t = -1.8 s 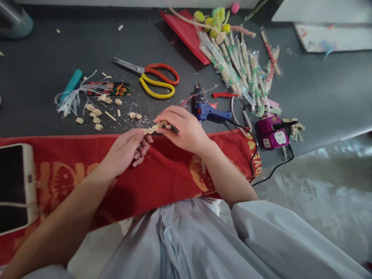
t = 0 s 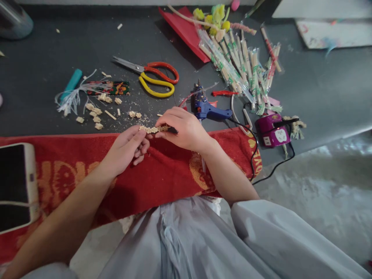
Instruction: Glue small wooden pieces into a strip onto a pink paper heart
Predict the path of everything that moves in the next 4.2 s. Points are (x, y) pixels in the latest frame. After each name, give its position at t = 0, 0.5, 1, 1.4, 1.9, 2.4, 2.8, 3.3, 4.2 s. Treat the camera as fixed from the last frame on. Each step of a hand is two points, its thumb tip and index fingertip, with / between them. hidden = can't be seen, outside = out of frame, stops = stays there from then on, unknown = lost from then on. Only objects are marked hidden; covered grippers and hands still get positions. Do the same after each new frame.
strip of small wooden pieces: (152, 129) (154, 133) (160, 136) (175, 137) (174, 137) (170, 137) (166, 137) (140, 129) (133, 134)
pink paper heart: (273, 102) (273, 102) (273, 102) (273, 102) (274, 100) (277, 99) (298, 84) (195, 100) (160, 139)
left hand: (157, 128)/(146, 139) (157, 128)/(144, 138) (157, 133)/(150, 143) (173, 133)/(162, 148) (170, 132)/(161, 148) (165, 134)/(157, 150) (160, 136)/(153, 150) (133, 128)/(129, 138) (126, 130)/(115, 143)
right hand: (153, 132)/(155, 130) (162, 130)/(168, 133) (282, 90)/(282, 95) (272, 108)/(285, 105) (270, 107)/(280, 105) (268, 98)/(279, 103) (304, 82)/(315, 95) (201, 97)/(204, 110) (164, 150)/(166, 151)

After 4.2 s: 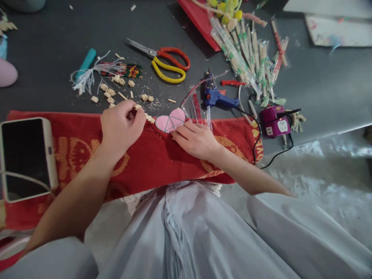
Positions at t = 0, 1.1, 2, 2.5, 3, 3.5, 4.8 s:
strip of small wooden pieces: (145, 115) (136, 106) (146, 112) (149, 114) (147, 112) (148, 115) (149, 115)
pink paper heart: (171, 121) (152, 106) (153, 104) (151, 101) (152, 101) (154, 103) (154, 103)
left hand: (139, 110)/(129, 122) (129, 102)/(121, 116) (140, 105)/(133, 116) (140, 110)/(138, 119) (139, 109)/(134, 115) (135, 114)/(135, 111) (138, 116)/(139, 110)
right hand: (174, 134)/(174, 135) (156, 115)/(156, 123) (160, 115)/(157, 119) (161, 111)/(156, 113) (162, 112)/(155, 115) (161, 118)/(157, 119) (160, 118)/(158, 119)

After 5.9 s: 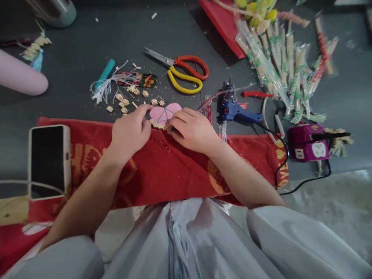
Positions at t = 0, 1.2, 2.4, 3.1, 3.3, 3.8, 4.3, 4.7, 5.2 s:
strip of small wooden pieces: (158, 125) (160, 126) (161, 125) (161, 126) (162, 125) (165, 121) (170, 119) (182, 114) (177, 110)
left hand: (144, 120)/(150, 108) (148, 124)/(152, 119) (148, 123)/(153, 117) (149, 124)/(153, 118) (150, 124)/(153, 119) (152, 125)/(151, 123) (157, 128)/(153, 131) (164, 132)/(167, 128) (171, 139)/(176, 129)
right hand: (169, 128)/(168, 128) (170, 130)/(168, 129) (176, 128)/(173, 133) (176, 129)/(174, 133) (175, 130)/(171, 129) (171, 123)/(168, 113) (168, 122)/(167, 109) (175, 114)/(176, 95) (179, 112)/(171, 102)

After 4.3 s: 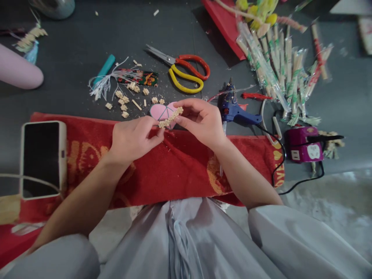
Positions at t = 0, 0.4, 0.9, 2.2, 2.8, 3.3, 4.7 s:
strip of small wooden pieces: (170, 118) (183, 113) (177, 109) (177, 106) (176, 103) (176, 103) (174, 107)
left hand: (158, 126)/(153, 129) (165, 131)/(167, 127) (171, 138)/(176, 129) (164, 128)/(172, 120) (165, 128)/(171, 126) (166, 129)/(173, 126) (163, 133)/(169, 130)
right hand: (169, 120)/(168, 107) (176, 112)/(178, 94) (180, 111)/(172, 101) (184, 106)/(176, 107) (187, 105)/(175, 101) (188, 105)/(176, 98) (186, 110)/(175, 109)

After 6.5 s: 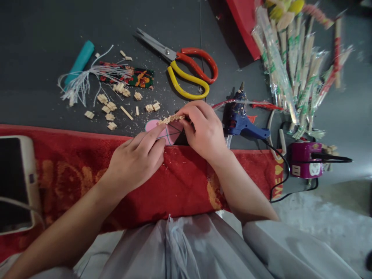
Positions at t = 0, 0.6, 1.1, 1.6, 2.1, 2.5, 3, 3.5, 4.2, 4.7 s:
strip of small wooden pieces: (171, 119) (171, 118) (172, 119) (172, 118) (172, 118) (172, 118) (179, 108) (172, 121) (162, 135) (162, 142)
left hand: (158, 145)/(164, 143) (158, 145)/(167, 140) (159, 145)/(167, 139) (157, 145)/(164, 140) (157, 145)/(164, 141) (157, 145)/(164, 139) (155, 144)/(163, 139) (152, 138)/(156, 128) (157, 137)/(157, 133) (157, 145)/(153, 146)
right hand: (183, 117)/(175, 119) (184, 117)/(173, 116) (185, 117)/(175, 117) (184, 117)/(177, 118) (184, 117)/(176, 117) (183, 117)/(175, 114) (192, 110)/(181, 103) (185, 121)/(172, 114) (167, 138)/(162, 131) (161, 148)/(164, 130)

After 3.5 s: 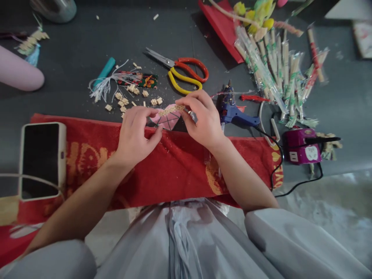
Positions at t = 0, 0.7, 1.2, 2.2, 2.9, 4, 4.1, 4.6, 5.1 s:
strip of small wooden pieces: (172, 109) (165, 123) (165, 130) (161, 130) (164, 124) (171, 115) (171, 116) (173, 114) (173, 113)
left hand: (156, 124)/(159, 115) (160, 124)/(160, 122) (160, 130)/(157, 133) (157, 130)/(155, 132) (160, 126)/(163, 122) (153, 121)/(160, 120) (155, 120)/(160, 120) (157, 120)/(160, 119) (165, 116)/(164, 114)
right hand: (182, 109)/(172, 105) (168, 124)/(165, 120) (164, 135)/(166, 122) (179, 117)/(171, 118) (171, 129)/(168, 123) (178, 116)/(174, 115) (178, 116)/(175, 116) (178, 114)/(177, 115) (179, 114)/(178, 116)

